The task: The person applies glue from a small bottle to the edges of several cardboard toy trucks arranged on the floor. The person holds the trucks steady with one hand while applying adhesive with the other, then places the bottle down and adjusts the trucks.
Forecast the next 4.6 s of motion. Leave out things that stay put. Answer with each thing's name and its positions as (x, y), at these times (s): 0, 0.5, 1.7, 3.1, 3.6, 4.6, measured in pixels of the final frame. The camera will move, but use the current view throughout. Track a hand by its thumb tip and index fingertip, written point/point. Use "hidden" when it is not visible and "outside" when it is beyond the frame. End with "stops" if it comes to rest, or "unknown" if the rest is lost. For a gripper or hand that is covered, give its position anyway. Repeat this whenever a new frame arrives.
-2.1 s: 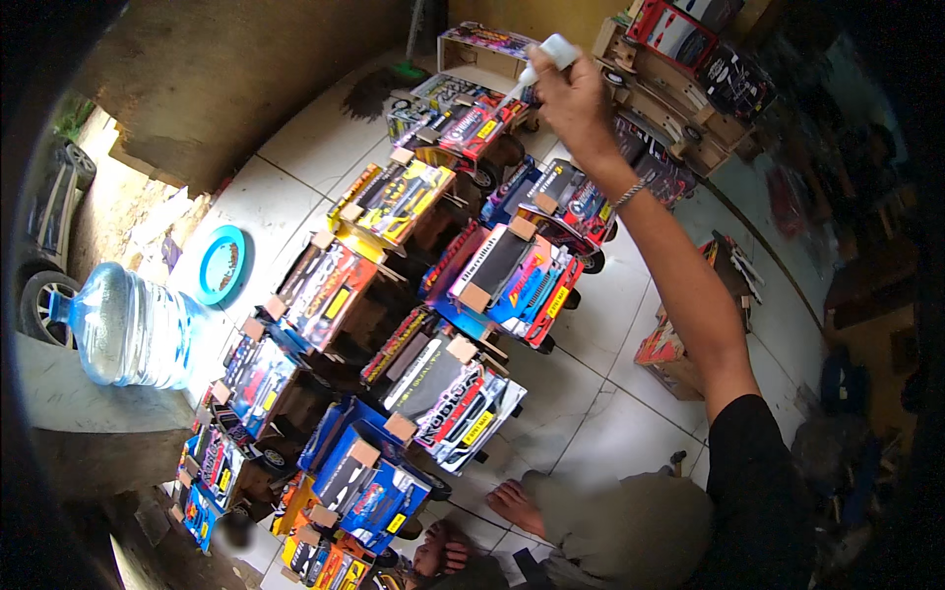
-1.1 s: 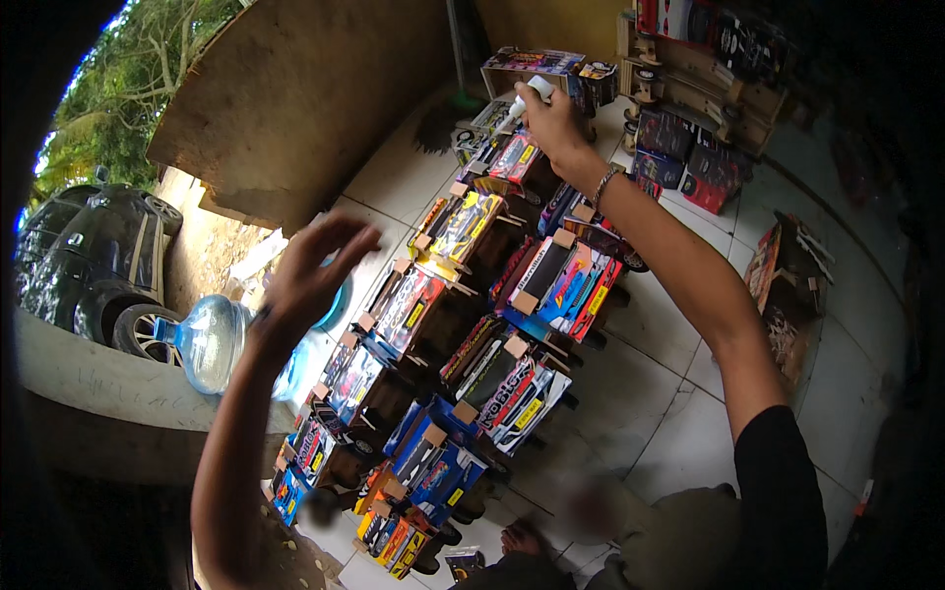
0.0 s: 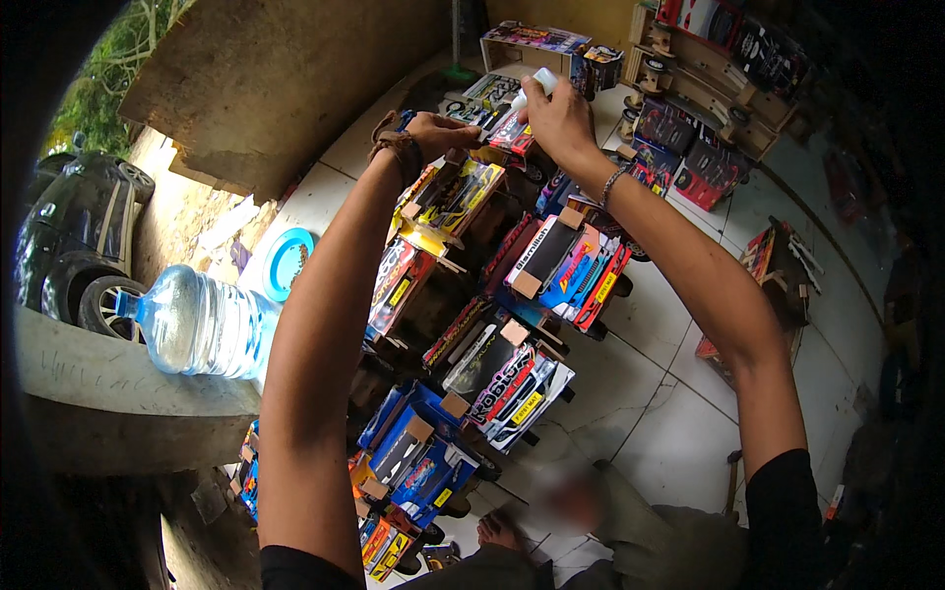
small white glue bottle: (534, 87) (534, 88) (528, 82) (522, 67) stops
left hand: (485, 133)/(474, 139) (485, 133)/(475, 138) (380, 140)/(374, 146) (478, 555)/(497, 554) (479, 555)/(497, 551) (492, 559)/(500, 548)
right hand: (523, 77)/(536, 94) (523, 80)/(536, 96) (516, 76)/(535, 89) (511, 65)/(518, 71) stops

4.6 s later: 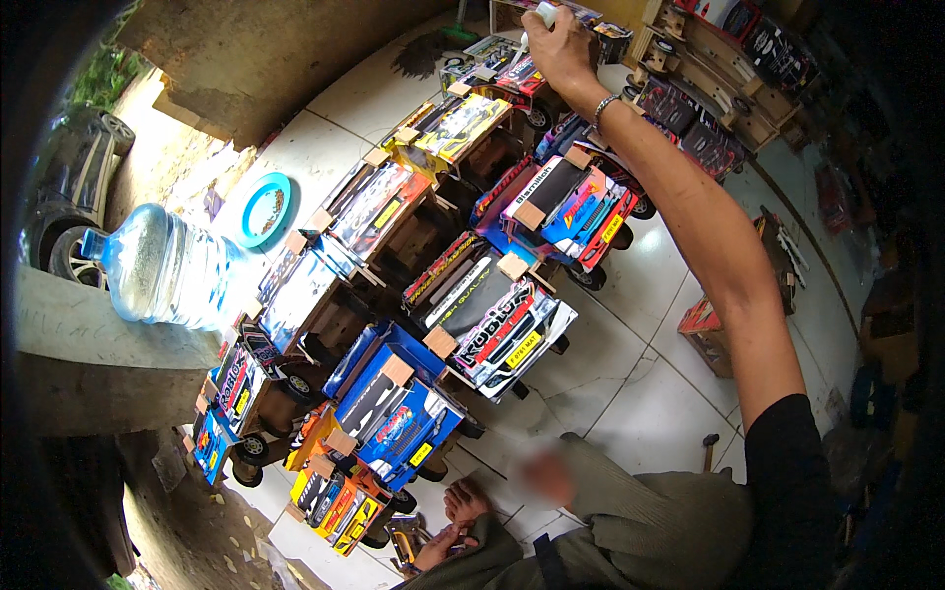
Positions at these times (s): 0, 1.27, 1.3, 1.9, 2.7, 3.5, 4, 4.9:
small white glue bottle: (540, 19) (563, 12) (563, 12) (564, 9) (563, 5) (559, 4) outside (488, 23)
left hand: (460, 534)/(468, 522) (452, 521)/(468, 521) (452, 521)/(468, 520) (452, 522)/(468, 522) (453, 522)/(468, 523) (452, 522)/(468, 522) (452, 524)/(467, 525) (473, 497)/(480, 512)
right hand: (526, 19)/(536, 21) (551, 4)/(572, 12) (551, 4)/(572, 13) (552, 1)/(572, 7) (552, 0)/(564, 1) (545, 0)/outside outside (469, 23)/(492, 25)

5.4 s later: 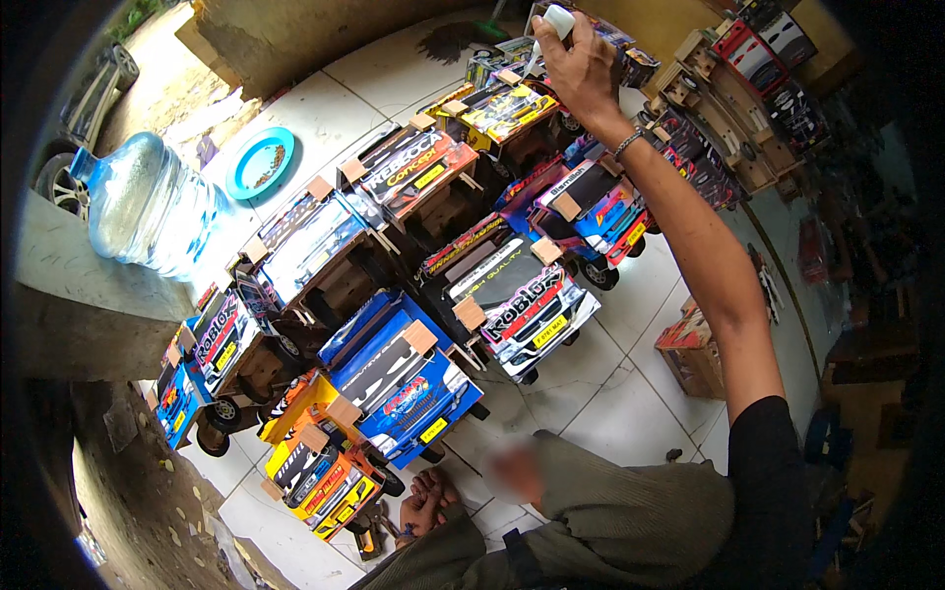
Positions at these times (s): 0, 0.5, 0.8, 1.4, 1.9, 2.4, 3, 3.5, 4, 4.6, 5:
small white glue bottle: (552, 27) (547, 24) (544, 25) (546, 25) (533, 28) (534, 27) (512, 36) (500, 35) (494, 37) (487, 40) (483, 42)
right hand: (540, 29)/(560, 26) (536, 24)/(549, 17) (535, 24)/(547, 17) (534, 23)/(545, 18) (521, 30)/(533, 28) (523, 30)/(533, 24) (497, 35)/(512, 31) (487, 38)/(501, 36) (481, 37)/(494, 35) (475, 41)/(488, 38) (470, 40)/(482, 38)

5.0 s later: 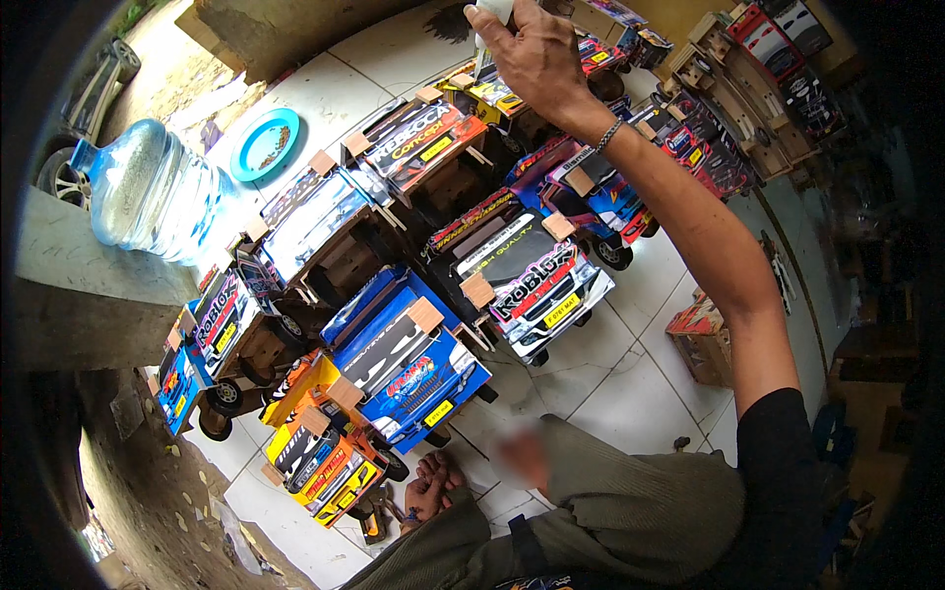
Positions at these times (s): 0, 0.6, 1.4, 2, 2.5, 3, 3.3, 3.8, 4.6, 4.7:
small white glue bottle: (492, 15) (469, 21) (456, 27) (451, 27) (505, 9) (544, 38) (526, 46) (467, 42) (454, 39) (455, 35)
left hand: (443, 471)/(450, 488) (441, 469)/(451, 486) (442, 470)/(450, 488) (445, 468)/(453, 486) (415, 515)/(410, 502) (399, 87)/(388, 94) (420, 93)/(411, 102) (410, 94)/(396, 103) (359, 139)/(362, 137) (359, 138)/(364, 136)
right hand: (478, 12)/(491, 11) (452, 19)/(472, 16) (441, 28)/(462, 25) (435, 24)/(459, 26) (479, 13)/(498, 19) (531, 27)/(524, 52) (508, 43)/(512, 59) (443, 53)/(469, 41) (431, 53)/(458, 37) (434, 51)/(460, 34)

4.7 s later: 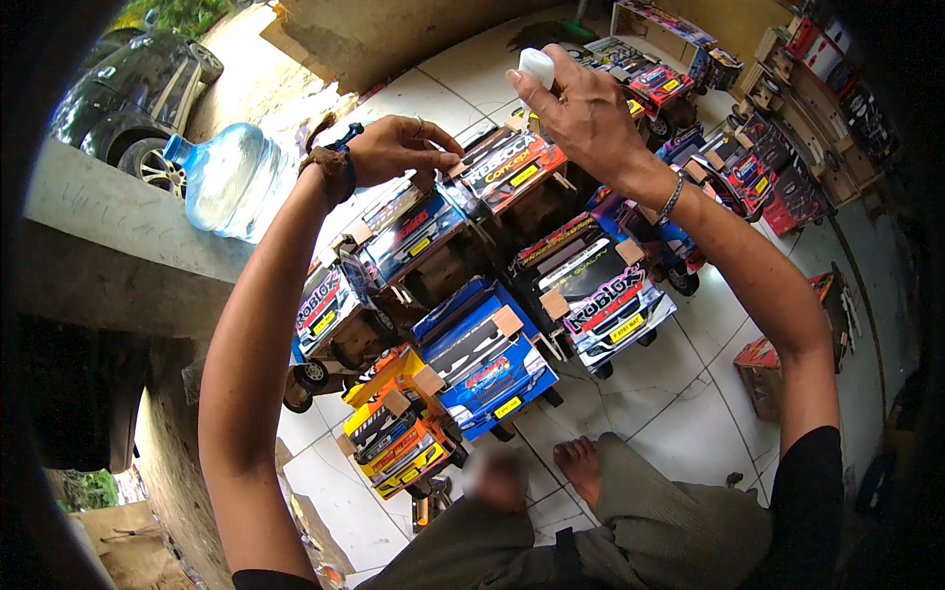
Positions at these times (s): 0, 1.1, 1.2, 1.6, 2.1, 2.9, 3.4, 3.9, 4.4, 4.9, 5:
small white glue bottle: (534, 71) (476, 98) (476, 97) (474, 101) (466, 105) (515, 82) (526, 109) (518, 100) (500, 99) (496, 100) (493, 103)
left hand: (453, 160)/(458, 157) (458, 159)/(458, 154) (453, 154)/(454, 148) (377, 148)/(392, 138) (467, 574)/(491, 560) (532, 478)/(546, 481) (524, 473)/(547, 477) stops
right hand: (517, 86)/(539, 68) (454, 121)/(474, 98) (462, 118)/(474, 99) (466, 124)/(448, 103) (455, 126)/(436, 105) (500, 85)/(496, 85) (514, 107)/(524, 99) (494, 98)/(523, 97) (487, 89)/(500, 106) (478, 96)/(498, 111) (475, 93)/(503, 116)

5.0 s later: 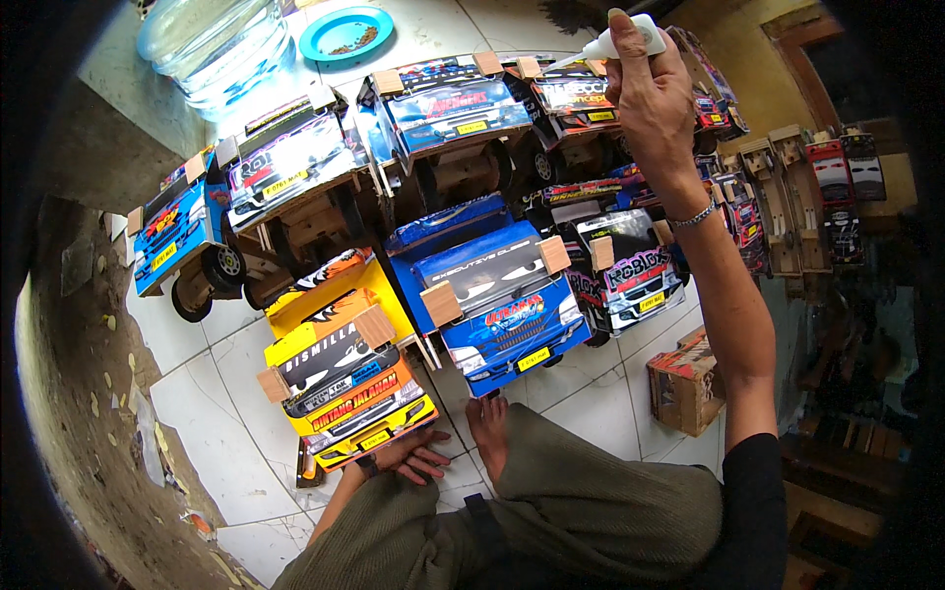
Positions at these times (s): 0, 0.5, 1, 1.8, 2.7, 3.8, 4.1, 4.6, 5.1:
small white glue bottle: (625, 41) (621, 41) (631, 43) (604, 27) (582, 24) (559, 27) (568, 31) (509, 29) (509, 35)
left hand: (431, 427)/(446, 438) (429, 426)/(446, 439) (430, 426)/(445, 439) (432, 427)/(445, 438) (429, 426)/(445, 438) (429, 427)/(446, 438) (433, 426)/(447, 435) (436, 426)/(452, 438) (271, 494)/(308, 496)
right hand: (620, 22)/(619, 56) (617, 19)/(621, 54) (628, 21)/(626, 56) (601, 8)/(598, 37) (572, 2)/(576, 42) (546, 10)/(544, 38) (550, 24)/(554, 33) (499, 18)/(491, 43) (495, 21)/(488, 42)

